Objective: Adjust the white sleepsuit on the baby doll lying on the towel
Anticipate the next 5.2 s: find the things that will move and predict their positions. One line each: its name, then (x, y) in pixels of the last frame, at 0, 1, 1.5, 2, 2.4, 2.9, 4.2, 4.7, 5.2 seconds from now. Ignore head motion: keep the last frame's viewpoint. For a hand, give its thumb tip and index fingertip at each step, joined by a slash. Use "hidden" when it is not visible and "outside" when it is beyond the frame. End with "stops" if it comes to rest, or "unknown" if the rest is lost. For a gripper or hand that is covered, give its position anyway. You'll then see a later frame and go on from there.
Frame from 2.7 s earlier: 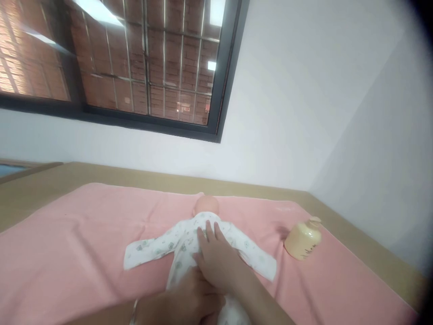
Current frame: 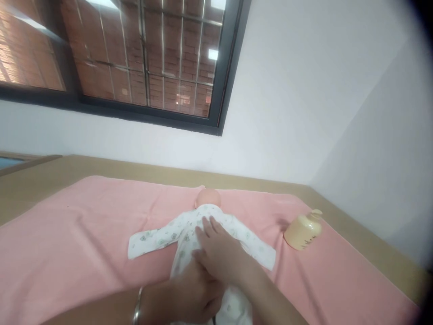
white patterned sleepsuit on baby doll: (204, 253) (199, 241) (206, 244) (206, 251) (209, 250) (207, 250) (209, 246) (208, 243) (211, 252)
left hand: (220, 292)/(221, 299) (216, 279)/(224, 269) (207, 208)/(199, 214) (208, 210)/(201, 215) (208, 214)/(201, 220) (209, 213)/(202, 221) (205, 215)/(202, 221) (202, 217)/(202, 222) (203, 220)/(203, 223)
right hand: (196, 249)/(196, 226) (208, 216)/(206, 218) (215, 213)/(217, 219) (215, 217)/(216, 223) (214, 208)/(216, 220) (213, 207)/(215, 219) unknown

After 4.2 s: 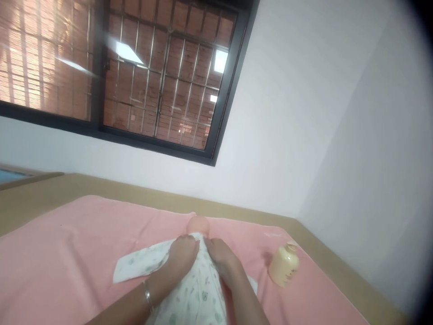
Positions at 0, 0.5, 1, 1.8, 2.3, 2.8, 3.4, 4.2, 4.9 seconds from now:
white patterned sleepsuit on baby doll: (195, 275) (194, 272) (196, 281) (195, 288) stops

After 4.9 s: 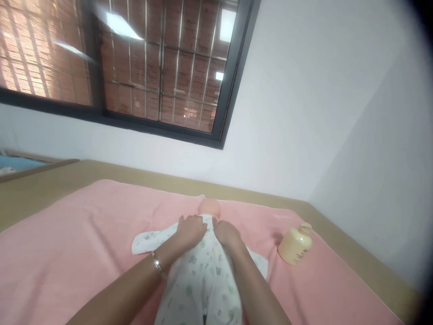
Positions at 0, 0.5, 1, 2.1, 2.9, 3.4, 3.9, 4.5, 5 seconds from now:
left hand: (205, 221)/(202, 226) (204, 226)/(203, 222) (204, 229)/(203, 228) (206, 220)/(202, 221) (206, 220)/(201, 220) (207, 219)/(202, 220) (206, 219)/(202, 219) (208, 224)/(203, 226) (204, 236)/(204, 239)
right hand: (215, 216)/(217, 230) (217, 220)/(218, 231) (216, 223)/(216, 231) (213, 217)/(216, 228) (213, 217)/(217, 228) (214, 217)/(218, 228) (214, 217)/(219, 227) (212, 225)/(213, 234) (214, 231)/(213, 235)

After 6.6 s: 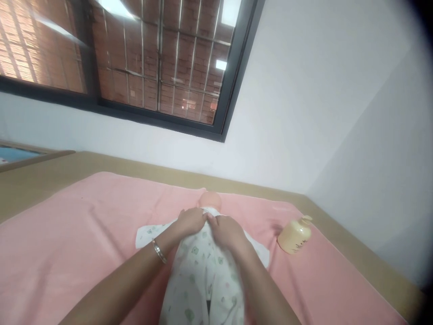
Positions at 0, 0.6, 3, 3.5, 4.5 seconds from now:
white patterned sleepsuit on baby doll: (206, 254) (208, 251) (206, 237) (206, 240) (207, 243)

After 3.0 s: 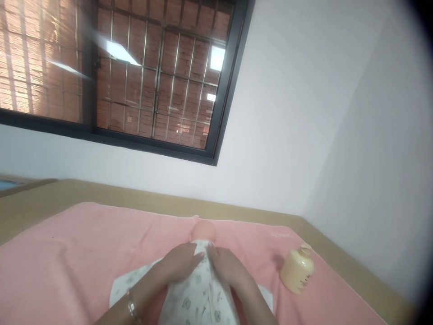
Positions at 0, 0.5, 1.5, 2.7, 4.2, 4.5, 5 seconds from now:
white patterned sleepsuit on baby doll: (200, 283) (200, 287) (202, 290) (202, 294) stops
left hand: (204, 250)/(205, 253) (201, 249)/(199, 261) (200, 254)/(197, 265) (204, 248)/(196, 256) (204, 247)/(197, 249) (203, 248)/(197, 250) (203, 248)/(196, 253)
right hand: (210, 243)/(208, 262) (209, 246)/(210, 266) (212, 244)/(212, 264) (210, 245)/(213, 257) (213, 245)/(212, 253) (213, 244)/(213, 253) (211, 247)/(214, 261)

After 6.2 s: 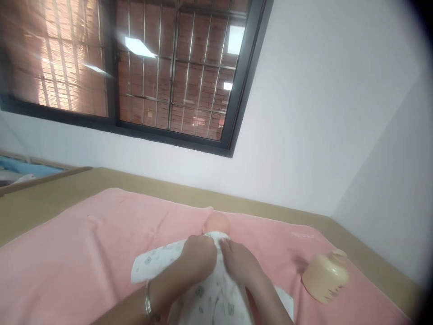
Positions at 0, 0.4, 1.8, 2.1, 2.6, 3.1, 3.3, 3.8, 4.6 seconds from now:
white patterned sleepsuit on baby doll: (214, 279) (215, 279) (211, 281) (213, 285) (215, 285) (215, 286) (214, 287) (214, 290) (215, 293)
left hand: (212, 254)/(208, 263) (214, 250)/(209, 260) (212, 246)/(209, 255) (211, 247)/(205, 256) (210, 243)/(207, 252) (215, 236)/(211, 247) (216, 235)/(210, 243) (216, 234)/(211, 240) (216, 234)/(212, 238)
right hand: (224, 238)/(223, 251) (224, 237)/(224, 251) (223, 236)/(224, 255) (223, 235)/(224, 251) (225, 236)/(226, 250) (223, 238)/(226, 250) (222, 236)/(227, 242) stops

